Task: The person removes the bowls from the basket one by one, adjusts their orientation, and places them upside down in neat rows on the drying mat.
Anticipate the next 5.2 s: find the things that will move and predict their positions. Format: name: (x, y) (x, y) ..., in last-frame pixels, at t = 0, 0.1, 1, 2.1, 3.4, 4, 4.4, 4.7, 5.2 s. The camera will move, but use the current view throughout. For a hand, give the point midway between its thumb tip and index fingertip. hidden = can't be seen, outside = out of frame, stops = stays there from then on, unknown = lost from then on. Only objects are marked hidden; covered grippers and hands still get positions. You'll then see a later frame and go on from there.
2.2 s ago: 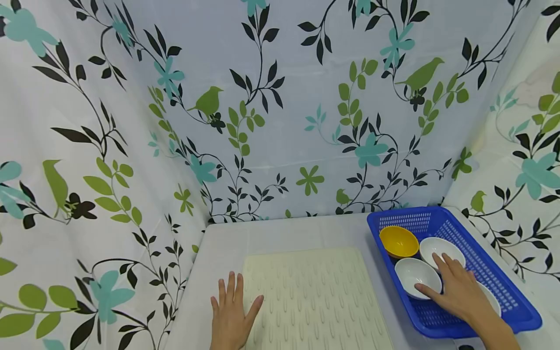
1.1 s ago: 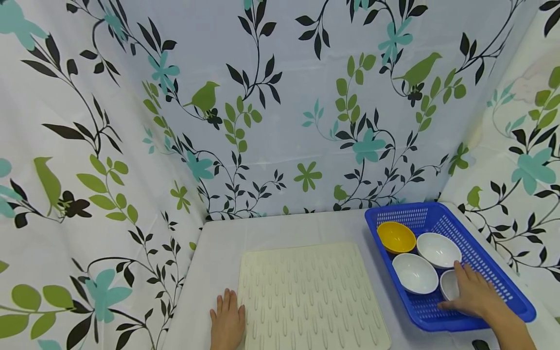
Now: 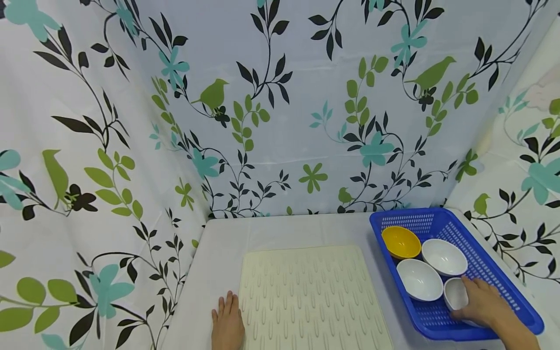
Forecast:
white bowl: (462, 297) (461, 297) (439, 269) (378, 267) (332, 286) (305, 295) (304, 294) (303, 292) (300, 289)
left hand: (233, 302) (233, 302) (233, 303) (233, 303) (258, 292) (289, 291) stops
right hand: (451, 298) (451, 297) (430, 265) (367, 266) (320, 283) (294, 292) (293, 292) stops

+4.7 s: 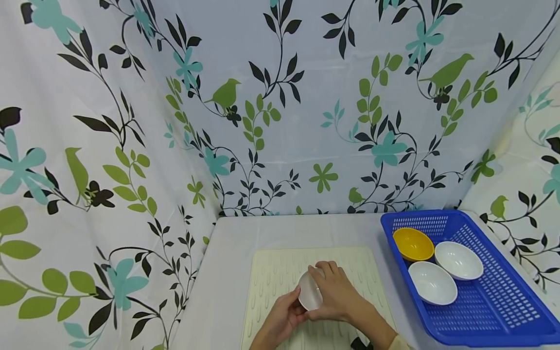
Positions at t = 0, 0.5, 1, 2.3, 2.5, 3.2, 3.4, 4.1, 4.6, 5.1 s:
white bowl: (312, 292) (310, 288) (308, 289) (280, 271) stops
left hand: (301, 288) (299, 288) (291, 283) (267, 272) stops
right hand: (301, 289) (299, 288) (303, 271) (279, 270) (278, 269) (278, 268) (278, 268) (292, 271) (319, 262) (371, 241)

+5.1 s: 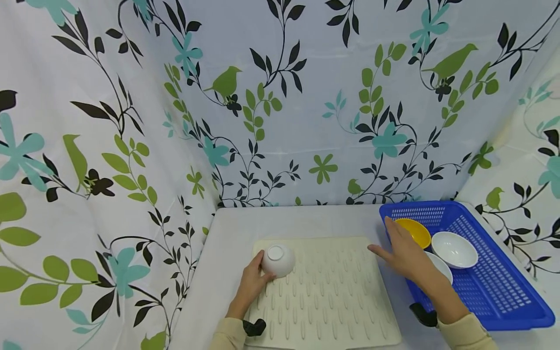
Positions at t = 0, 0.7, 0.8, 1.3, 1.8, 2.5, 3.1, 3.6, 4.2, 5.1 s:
white bowl: (437, 270) (437, 270) (437, 270) (427, 270) (426, 271) (425, 268) (426, 246) (418, 239) (388, 244) (343, 255)
left hand: (265, 261) (264, 261) (265, 260) (265, 260) (265, 261) (265, 262) (264, 262) (264, 263) (264, 267) (297, 262)
right hand: (371, 232) (417, 247) (417, 254) (421, 264) (419, 271) (419, 267) (422, 245) (413, 236) (382, 241) (336, 252)

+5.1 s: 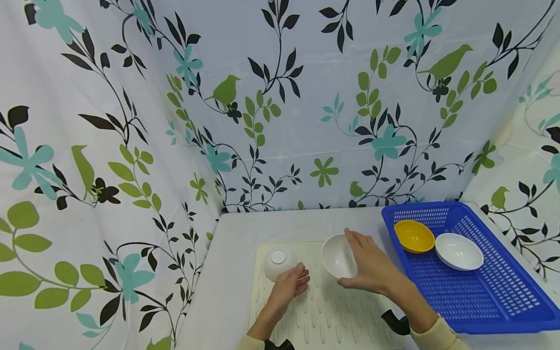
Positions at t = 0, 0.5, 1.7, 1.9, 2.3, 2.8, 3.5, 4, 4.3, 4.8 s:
white bowl: (341, 257) (327, 264) (326, 269) (325, 269) (326, 272) (325, 271) (323, 268) (322, 263) stops
left hand: (299, 265) (304, 265) (310, 270) (308, 268) (308, 268) (309, 271) (307, 270) (309, 264) stops
right hand: (337, 254) (322, 261) (320, 267) (320, 263) (324, 258) (323, 258) (323, 259) (324, 259) stops

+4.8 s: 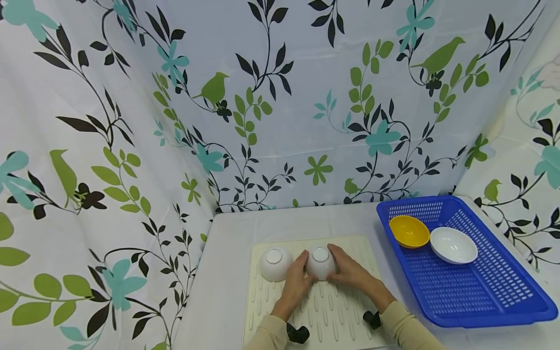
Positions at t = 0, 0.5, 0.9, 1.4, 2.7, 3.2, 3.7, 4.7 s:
white bowl: (453, 245) (453, 245) (453, 245) (453, 245) (453, 245) (449, 247) (447, 247) (438, 234)
right hand: (323, 260) (323, 260) (328, 258) (341, 250) (424, 236) (434, 242) (438, 244) (428, 233)

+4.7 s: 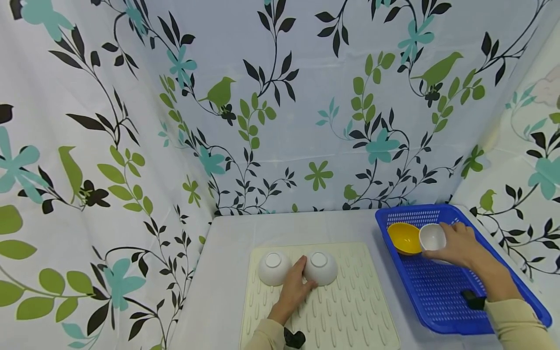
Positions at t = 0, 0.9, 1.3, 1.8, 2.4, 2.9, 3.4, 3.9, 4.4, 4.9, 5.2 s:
white bowl: (436, 240) (380, 249) (357, 260) (332, 271) (323, 279) (318, 280) (312, 283) (304, 289) (296, 296) (290, 305) (288, 306)
left hand: (306, 268) (302, 269) (301, 269) (311, 269) (310, 277) (302, 277) (291, 277) (285, 287) (278, 301) (277, 306) (276, 307)
right hand: (426, 239) (370, 248) (346, 258) (323, 269) (313, 277) (308, 276) (310, 265) (301, 277) (295, 287) (291, 298) (290, 301)

